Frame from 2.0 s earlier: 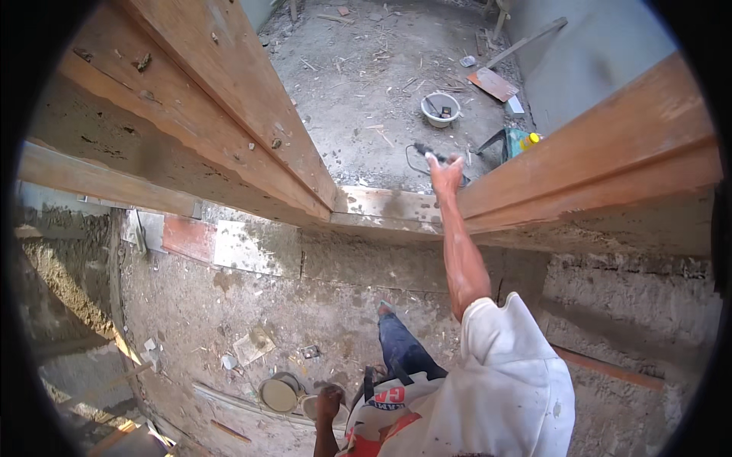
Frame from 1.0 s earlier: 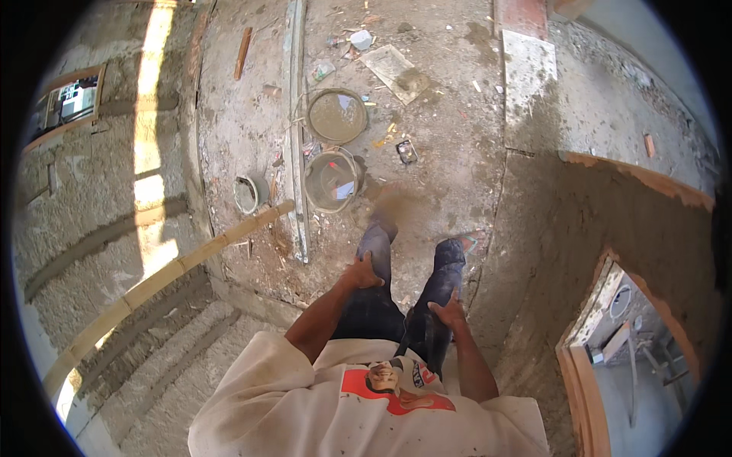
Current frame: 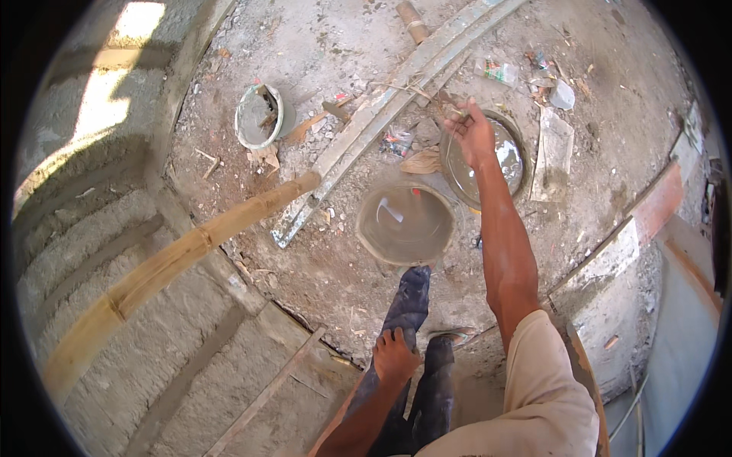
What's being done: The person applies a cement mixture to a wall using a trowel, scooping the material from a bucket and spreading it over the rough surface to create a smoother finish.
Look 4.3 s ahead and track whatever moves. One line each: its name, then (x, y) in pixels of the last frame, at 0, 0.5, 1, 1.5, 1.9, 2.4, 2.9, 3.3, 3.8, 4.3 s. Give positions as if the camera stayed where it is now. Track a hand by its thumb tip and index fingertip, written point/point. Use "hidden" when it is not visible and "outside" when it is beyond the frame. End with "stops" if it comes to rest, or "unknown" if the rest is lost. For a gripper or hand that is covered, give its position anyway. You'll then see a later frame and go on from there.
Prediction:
bucket of cement mortar: (485, 160) (496, 177) (487, 326) (419, 371) (393, 369) (393, 362) stops
steel trowel with wooden handle: hidden hidden hidden (334, 364) (334, 364) (334, 364) (334, 364) (336, 366) (409, 423) (410, 407)
left hand: (414, 350)/(397, 329) (415, 340)/(404, 320) (404, 334)/(403, 309) (395, 337)/(404, 314) (408, 350)/(426, 334) (424, 359)/(444, 342) (428, 369)/(447, 351) (423, 419)/(437, 400) (460, 448)/(472, 425) (522, 434)/(527, 435)
right hand: (475, 103)/(462, 105) (515, 208)/(514, 209) (466, 349)/(465, 352) (412, 382)/(410, 384) (390, 379)/(388, 375) (380, 378)/(380, 371) (341, 354)/(337, 343) (332, 353)/(334, 349) (401, 408)/(397, 405) (417, 386)/(413, 386)

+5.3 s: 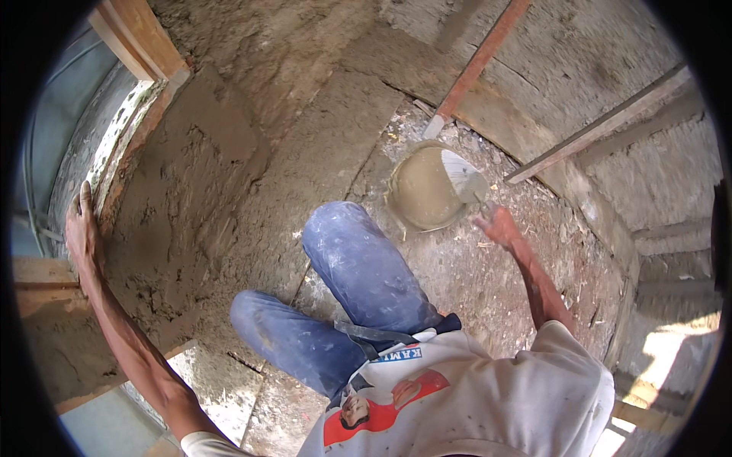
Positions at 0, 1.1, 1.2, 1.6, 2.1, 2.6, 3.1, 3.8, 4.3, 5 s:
steel trowel with wooden handle: (465, 182) (467, 176) (460, 184) (437, 205) (417, 194) (443, 169) (415, 43) (442, 178) (423, 198) (461, 138)
left hand: (84, 184)/(77, 191) (83, 187)/(79, 197) (82, 185)/(79, 193) (83, 183)/(77, 192) (83, 184)/(77, 193) (87, 186)/(80, 198) (78, 190)/(70, 202) (76, 192)/(67, 205) (79, 186)/(68, 205) (84, 191)/(75, 207)
right hand: (468, 223)/(477, 199) (469, 200)/(472, 200) (469, 208)/(474, 203) (433, 214)/(440, 215) (423, 218)/(425, 226) (445, 196)/(438, 194) (330, 48)/(366, 38) (447, 201)/(454, 197) (418, 209)/(423, 215) (463, 172)/(457, 167)

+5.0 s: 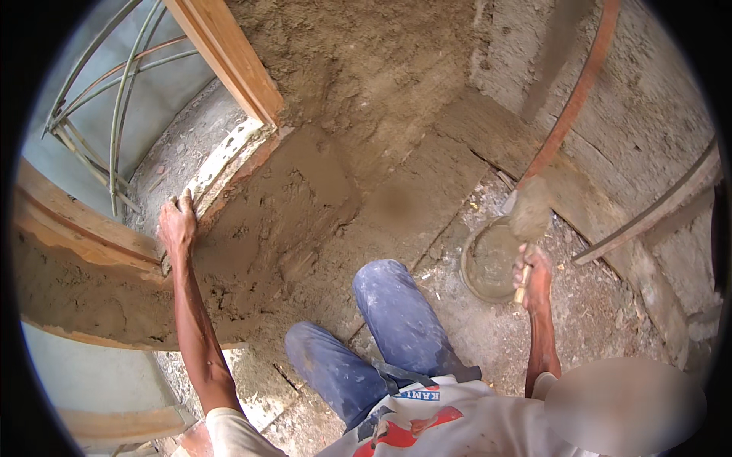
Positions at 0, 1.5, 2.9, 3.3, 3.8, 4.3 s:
steel trowel with wooden handle: (530, 219) (497, 275) (476, 29) (419, 222) (517, 257) (490, 266)
right hand: (527, 253)/(523, 246) (497, 280)/(502, 283) (418, 62)/(431, 58) (432, 255)/(434, 253) (519, 273)/(525, 271) (499, 290)/(502, 296)

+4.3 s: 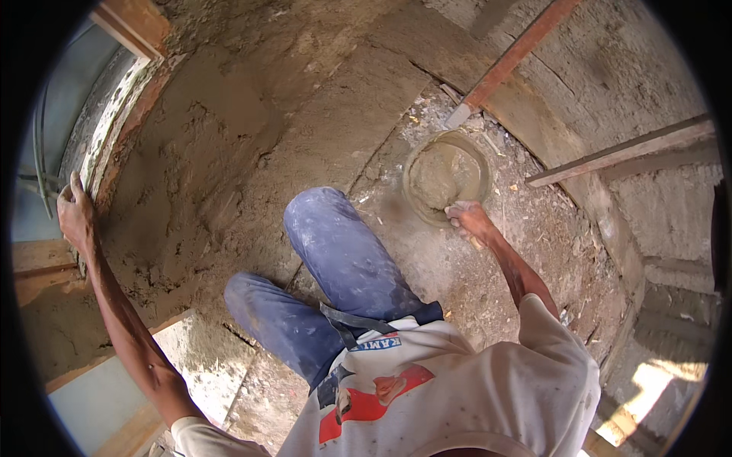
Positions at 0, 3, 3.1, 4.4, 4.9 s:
steel trowel with wooden handle: (437, 186) (445, 187) (463, 167) (479, 169) (432, 191)
right hand: (449, 213)/(453, 219) (453, 208)/(449, 210) (463, 197)/(456, 196) (483, 186)/(492, 185) (428, 195)/(435, 205)

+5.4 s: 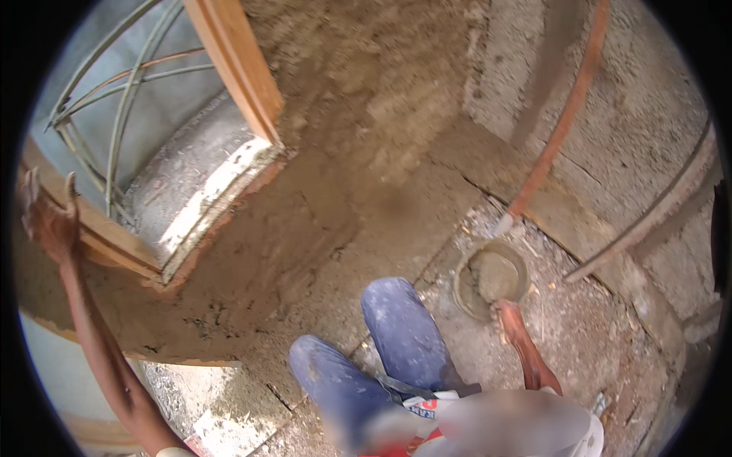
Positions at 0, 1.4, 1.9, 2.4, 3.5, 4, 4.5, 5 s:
steel trowel with wooden handle: (495, 283) (525, 272) (491, 297) (481, 293) (337, 184) (513, 279) (475, 291) (494, 275)
right hand: (497, 302)/(494, 307) (535, 287)/(541, 284) (489, 303)/(494, 306) (488, 317)/(489, 319) (353, 238)/(351, 225) (522, 294)/(529, 292) (474, 302)/(478, 308) (496, 296)/(493, 299)

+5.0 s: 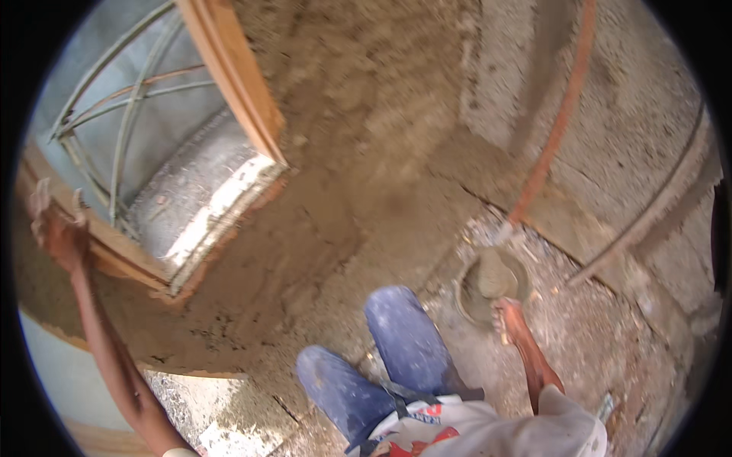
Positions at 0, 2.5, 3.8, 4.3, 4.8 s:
steel trowel with wooden handle: (495, 282) (498, 263) (519, 283) (479, 302) (486, 297)
right hand: (498, 302)/(495, 306) (502, 287)/(498, 287) (527, 298)/(534, 296) (478, 308)/(482, 314) (490, 319)/(490, 322)

